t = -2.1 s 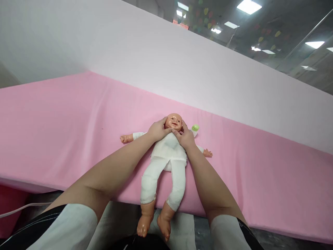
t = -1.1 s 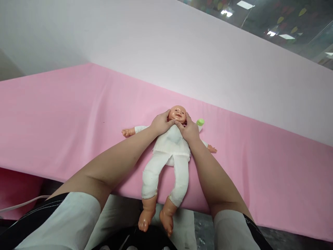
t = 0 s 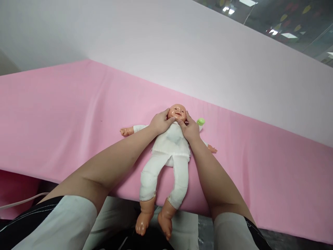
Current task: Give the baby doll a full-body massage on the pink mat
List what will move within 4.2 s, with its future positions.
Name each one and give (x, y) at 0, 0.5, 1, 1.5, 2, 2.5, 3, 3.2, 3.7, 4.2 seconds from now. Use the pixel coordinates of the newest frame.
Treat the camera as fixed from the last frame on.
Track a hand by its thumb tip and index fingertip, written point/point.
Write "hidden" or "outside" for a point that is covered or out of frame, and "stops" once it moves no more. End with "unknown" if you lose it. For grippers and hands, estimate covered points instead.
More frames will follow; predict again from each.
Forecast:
left hand: (175, 117)/(171, 108) (176, 118)/(173, 110) (173, 115)/(172, 109) (177, 120)/(176, 111) (172, 113)/(171, 108) (177, 119)/(175, 111) (172, 112)/(171, 109) (177, 119)/(175, 112) (173, 113)/(172, 109) (172, 112)/(169, 107)
right hand: (178, 120)/(186, 111) (177, 120)/(186, 112) (180, 119)/(186, 112) (176, 121)/(185, 114) (184, 117)/(184, 113) (176, 120)/(186, 112) (186, 116)/(186, 112) (178, 119)/(186, 113) (182, 118)/(185, 113) (190, 122)/(189, 116)

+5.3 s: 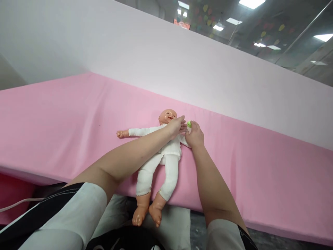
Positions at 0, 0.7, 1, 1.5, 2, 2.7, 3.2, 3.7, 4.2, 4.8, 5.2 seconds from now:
left hand: (185, 114)/(187, 122) (148, 109)/(164, 114) (146, 109)/(162, 112) (147, 109)/(163, 114) (150, 111)/(167, 116) (145, 109)/(160, 112) (153, 113)/(167, 117) (147, 109)/(165, 113) (159, 115)/(164, 118) (158, 128)/(162, 127) (160, 129)/(163, 128)
right hand: (188, 131)/(190, 122) (148, 145)/(153, 127) (139, 157)/(144, 130) (146, 147)/(153, 127) (141, 157)/(149, 128) (140, 160)/(146, 131) (146, 147)/(154, 125) (138, 161)/(145, 129) (157, 144)/(157, 132) (151, 172)/(146, 156) (165, 146)/(165, 133)

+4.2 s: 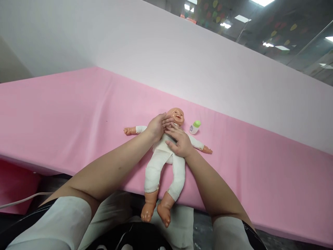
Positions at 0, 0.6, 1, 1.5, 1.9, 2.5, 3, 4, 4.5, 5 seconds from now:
left hand: (167, 114)/(172, 117) (164, 126)/(168, 126) (166, 127)/(169, 126) (177, 162)/(184, 165) (174, 140)/(179, 133) (163, 126)/(168, 126) (163, 127)/(169, 126) (170, 133)/(171, 124) (160, 125)/(163, 124) (163, 127)/(166, 126)
right hand: (164, 142)/(163, 130) (158, 170)/(153, 153) (171, 144)/(171, 132) (184, 137)/(180, 135) (184, 137)/(180, 134) (158, 169)/(150, 156) (172, 143)/(173, 131) (185, 138)/(181, 138) (159, 173)/(152, 154) (179, 136)/(176, 128)

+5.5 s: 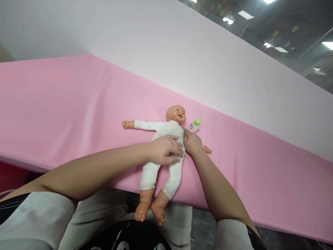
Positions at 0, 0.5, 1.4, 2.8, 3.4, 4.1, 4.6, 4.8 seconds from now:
left hand: (178, 161)/(183, 161) (173, 135)/(177, 129) (161, 126)/(162, 127) (137, 110)/(136, 108) (137, 110)/(136, 110) (138, 110)/(137, 111) (139, 115)/(138, 109) (139, 110)/(135, 111)
right hand: (185, 134)/(181, 133) (185, 135)/(181, 129) (179, 136)/(178, 127) (211, 135)/(210, 133) (206, 136)/(207, 138) (206, 135)/(208, 140) (203, 140)/(205, 138) (204, 136)/(207, 141)

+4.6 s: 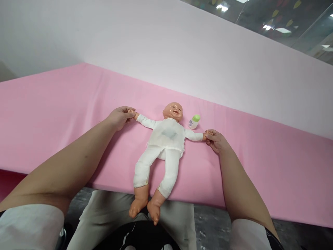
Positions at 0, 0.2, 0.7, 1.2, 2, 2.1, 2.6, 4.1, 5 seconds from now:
left hand: (137, 116)/(135, 111) (136, 112)/(133, 113) (136, 115)/(135, 111) (133, 112)/(135, 111) (152, 121)/(150, 114) (157, 131)/(159, 122) (157, 127)/(157, 123) (143, 117)/(140, 118) (158, 138)/(162, 133)
right hand: (205, 135)/(207, 133) (205, 131)/(209, 136) (205, 136)/(206, 133) (207, 130)/(207, 134) (195, 132)/(199, 128) (187, 139)/(188, 131) (189, 136)/(190, 128) (203, 128)/(210, 124) (180, 144)/(176, 139)

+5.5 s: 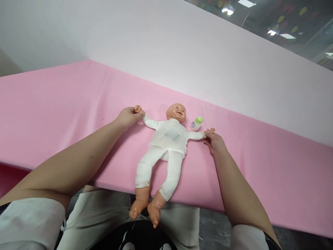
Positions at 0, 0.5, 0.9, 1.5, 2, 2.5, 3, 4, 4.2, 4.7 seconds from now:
left hand: (146, 116)/(141, 115) (161, 135)/(161, 130) (160, 132)/(160, 127) (146, 113)/(142, 114) (163, 138)/(168, 134) (150, 115)/(147, 115) (153, 119)/(149, 116) (144, 117)/(140, 115) (148, 116)/(145, 111) (160, 136)/(164, 133)
right hand: (206, 131)/(207, 130) (186, 145)/(186, 138) (187, 142)/(189, 135) (204, 132)/(204, 131) (183, 146)/(177, 141) (206, 129)/(213, 123) (199, 133)/(210, 123) (203, 133)/(211, 128) (204, 131)/(214, 124) (185, 144)/(182, 137)

